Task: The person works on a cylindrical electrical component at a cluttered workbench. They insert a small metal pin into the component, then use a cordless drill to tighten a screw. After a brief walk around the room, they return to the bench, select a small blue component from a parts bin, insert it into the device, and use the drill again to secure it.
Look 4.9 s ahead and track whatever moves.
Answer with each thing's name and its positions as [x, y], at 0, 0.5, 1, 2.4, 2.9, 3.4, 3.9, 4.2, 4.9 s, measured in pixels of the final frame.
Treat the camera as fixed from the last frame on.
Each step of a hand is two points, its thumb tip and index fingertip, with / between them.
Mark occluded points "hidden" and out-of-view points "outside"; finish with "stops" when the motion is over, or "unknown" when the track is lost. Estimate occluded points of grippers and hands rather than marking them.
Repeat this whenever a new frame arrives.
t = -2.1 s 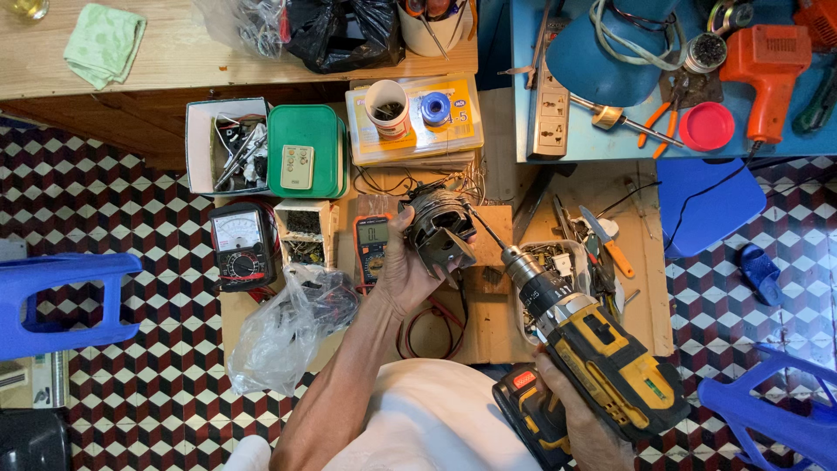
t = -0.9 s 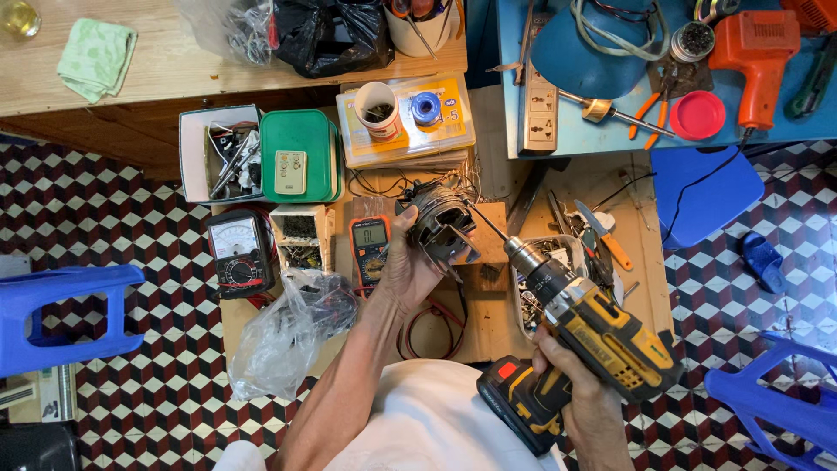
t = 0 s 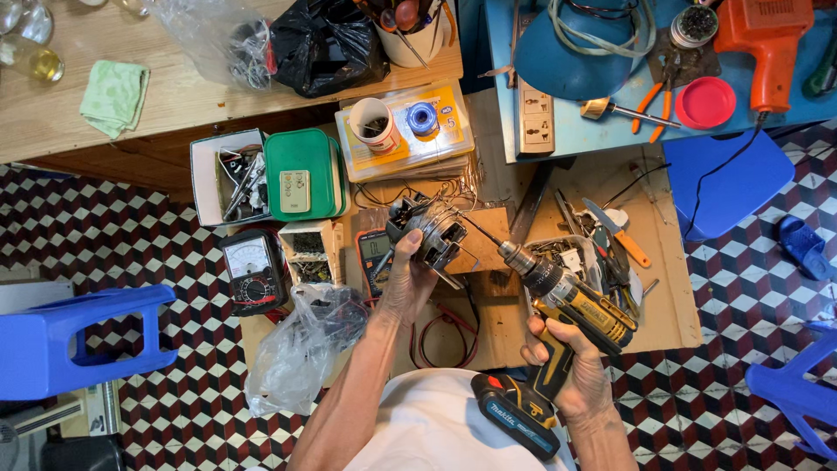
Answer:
cylindrical metal fan motor: [432, 230] [436, 230] [437, 227] [438, 231] [471, 250] [489, 251] [496, 253] [496, 249] [483, 240]
yellow and black cordless drill: [575, 304] [575, 303] [574, 302] [721, 416] [706, 383] [719, 330] [694, 297] [672, 284] [670, 284]
small white square card: hidden hidden hidden [648, 268] [648, 268] [648, 268] [648, 268] [648, 268] [629, 234]
left hand: [418, 235]/[435, 223] [423, 233]/[438, 218] [425, 232]/[442, 219] [418, 227]/[422, 217] [434, 239]/[440, 227] [444, 242]/[446, 227] [449, 245]/[446, 230] [450, 241]/[447, 225] [444, 238]/[441, 226]
right hand: [554, 323]/[542, 301] [556, 323]/[545, 300] [555, 322]/[544, 301] [702, 410]/[688, 389] [687, 375]/[681, 363] [699, 334]/[687, 326] [658, 311]/[655, 313] [643, 300]/[635, 302] [633, 233]/[650, 224]

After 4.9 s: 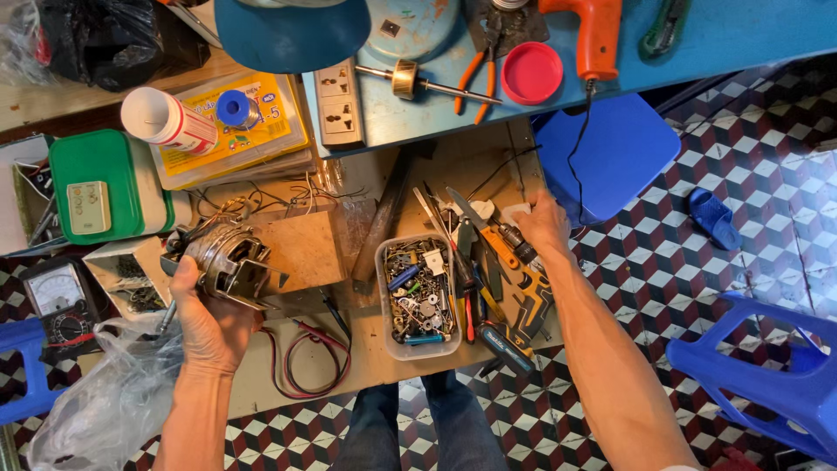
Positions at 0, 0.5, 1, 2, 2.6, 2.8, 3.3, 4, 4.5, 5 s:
cylindrical metal fan motor: [222, 259] [224, 248] [237, 258] [247, 264] [235, 259] [247, 264] [268, 254] hidden hidden hidden
small white square card: [515, 213] [510, 265] [433, 303] [414, 289] stops
left hand: [186, 259]/[220, 239] [197, 253]/[224, 235] [226, 252]/[247, 241] [228, 263]/[242, 251] [205, 256]/[236, 254] [209, 261]/[239, 253] [425, 367]/[432, 360] [549, 347]/[538, 332] [546, 341]/[538, 329] [555, 361]/[555, 347]
right hand: [514, 213]/[533, 201] [514, 256]/[520, 253] [433, 302]/[454, 275] [429, 375]/[459, 340] [433, 402]/[463, 370] [444, 412]/[470, 379] [566, 456]/[577, 434] [619, 369]/[627, 355] [614, 367]/[603, 362] [615, 376]/[605, 371]

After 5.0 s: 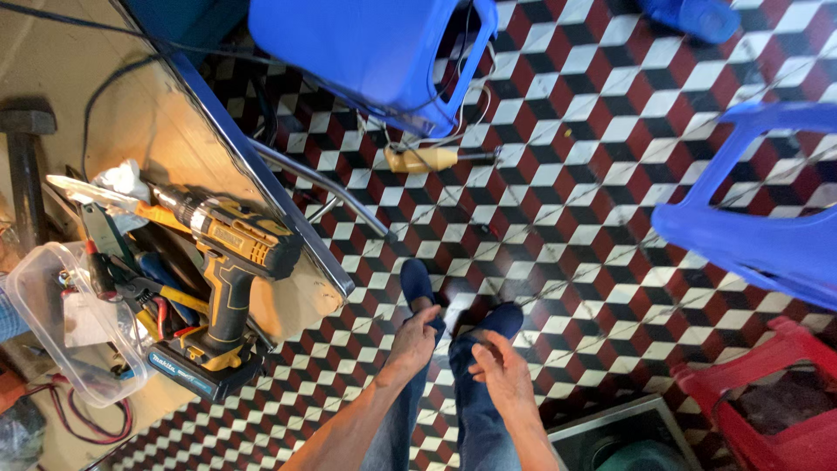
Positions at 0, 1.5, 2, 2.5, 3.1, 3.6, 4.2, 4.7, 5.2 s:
blue plastic stool: [360, 39] [360, 39] [324, 16] [358, 80] stops
left hand: [432, 322]/[438, 303] [414, 191]/[390, 183] [374, 106]/[365, 110] [478, 210]/[471, 206] [436, 405]/[428, 382] [396, 394]/[408, 364] [377, 383]/[388, 363] [397, 446]/[408, 452] outside
right hand: [477, 346]/[483, 334] [482, 285]/[491, 272] [586, 219]/[585, 220] [550, 235]/[551, 226] [502, 388]/[482, 331] [481, 293]/[485, 279] [460, 217]/[457, 201] [454, 422]/[459, 419] outside

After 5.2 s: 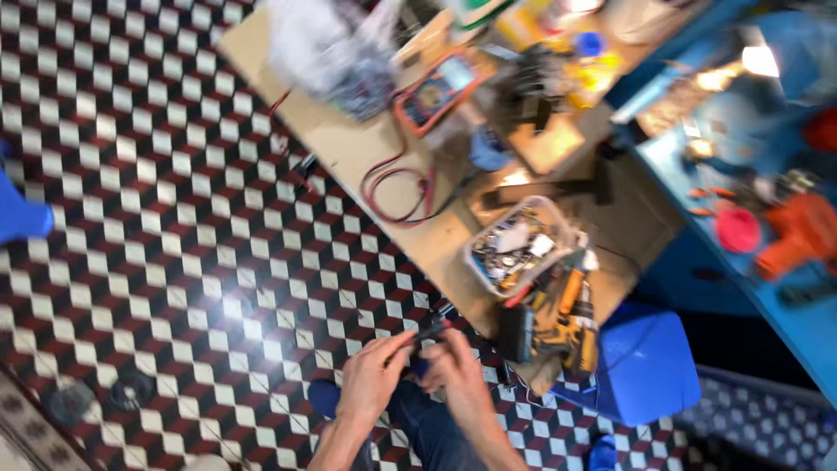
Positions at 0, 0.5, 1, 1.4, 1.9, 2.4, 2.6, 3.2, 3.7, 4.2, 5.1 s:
small white square card: [514, 238] [514, 238] [514, 238] [514, 238] [514, 238] hidden hidden hidden hidden [484, 164] [538, 193]
dark-handled screwdriver: [429, 332] [550, 215] [509, 149] hidden hidden hidden hidden hidden hidden [476, 129] [472, 134]
left hand: [407, 347]/[408, 330] [466, 199]/[465, 161] [464, 121]/[467, 114] [470, 120]/[488, 114] [460, 153]/[460, 146] [472, 148]/[478, 142] [469, 154]/[476, 142] [475, 149]/[467, 145] [504, 118]/[486, 124] [506, 112]/[481, 134] [503, 121]/[483, 132]
right hand: [436, 358]/[432, 336] [540, 227]/[545, 223] [500, 164]/[504, 171] [469, 145]/[488, 152] [482, 155]/[487, 166] [498, 149]/[496, 154] [501, 147]/[500, 154] [460, 149]/[457, 158] [487, 145]/[489, 159] [499, 144]/[492, 151] [541, 171]/[562, 192]

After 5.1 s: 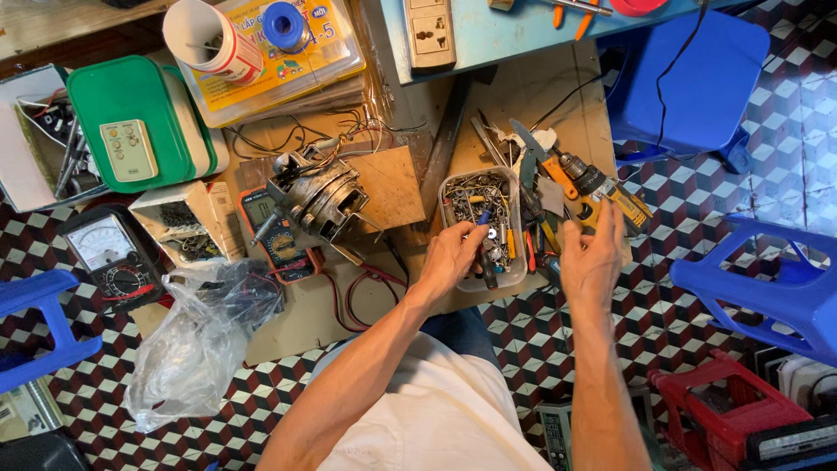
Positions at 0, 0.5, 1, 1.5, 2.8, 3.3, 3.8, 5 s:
dark-handled screwdriver: [487, 267] [544, 255] [576, 218] stops
small blue-handled screwdriver: [484, 218] [484, 218] [514, 243] [542, 253] [532, 265] [522, 266] [547, 260] [527, 256]
left hand: [485, 228]/[483, 244] [484, 227]/[476, 216] [511, 256]/[502, 242] [470, 256]/[470, 242] [472, 246]/[477, 229] [484, 221]/[485, 218] [480, 239]/[481, 227] [477, 276]/[471, 260]
right hand: [565, 226]/[594, 206] [534, 268]/[535, 258] [527, 250]/[528, 242] [532, 257]/[538, 245] [523, 260]/[527, 254] [513, 260]/[517, 255] [536, 250]/[539, 243] [518, 249]/[522, 243]

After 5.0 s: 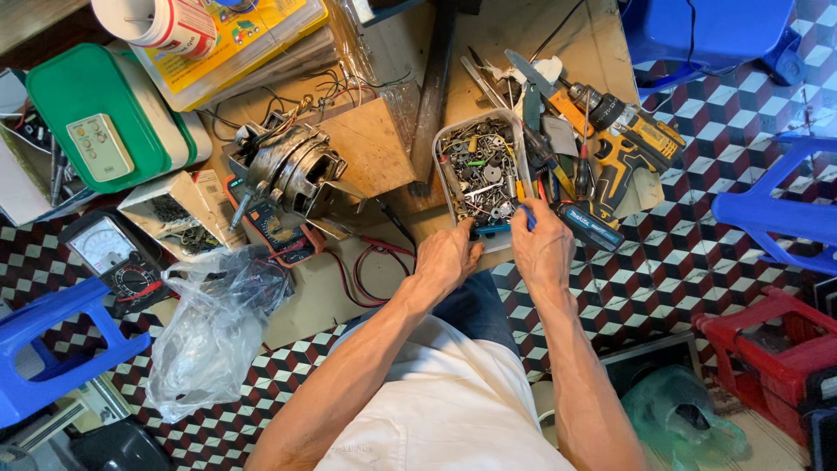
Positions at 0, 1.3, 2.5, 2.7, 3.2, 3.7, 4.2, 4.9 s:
small blue-handled screwdriver: [527, 216] [511, 212] [494, 216] [492, 206] [486, 226] [514, 231] [518, 222] [492, 226]
left hand: [478, 243]/[471, 227] [475, 243]/[479, 225] [467, 261]/[471, 233] [465, 260]/[469, 233] stops
right hand: [519, 210]/[523, 202] [504, 209]/[506, 200] [489, 212]/[491, 201] [488, 202]/[487, 194] [483, 225]/[485, 216] [506, 228]/[510, 221] [507, 221]/[510, 211] [488, 226]/[492, 218]

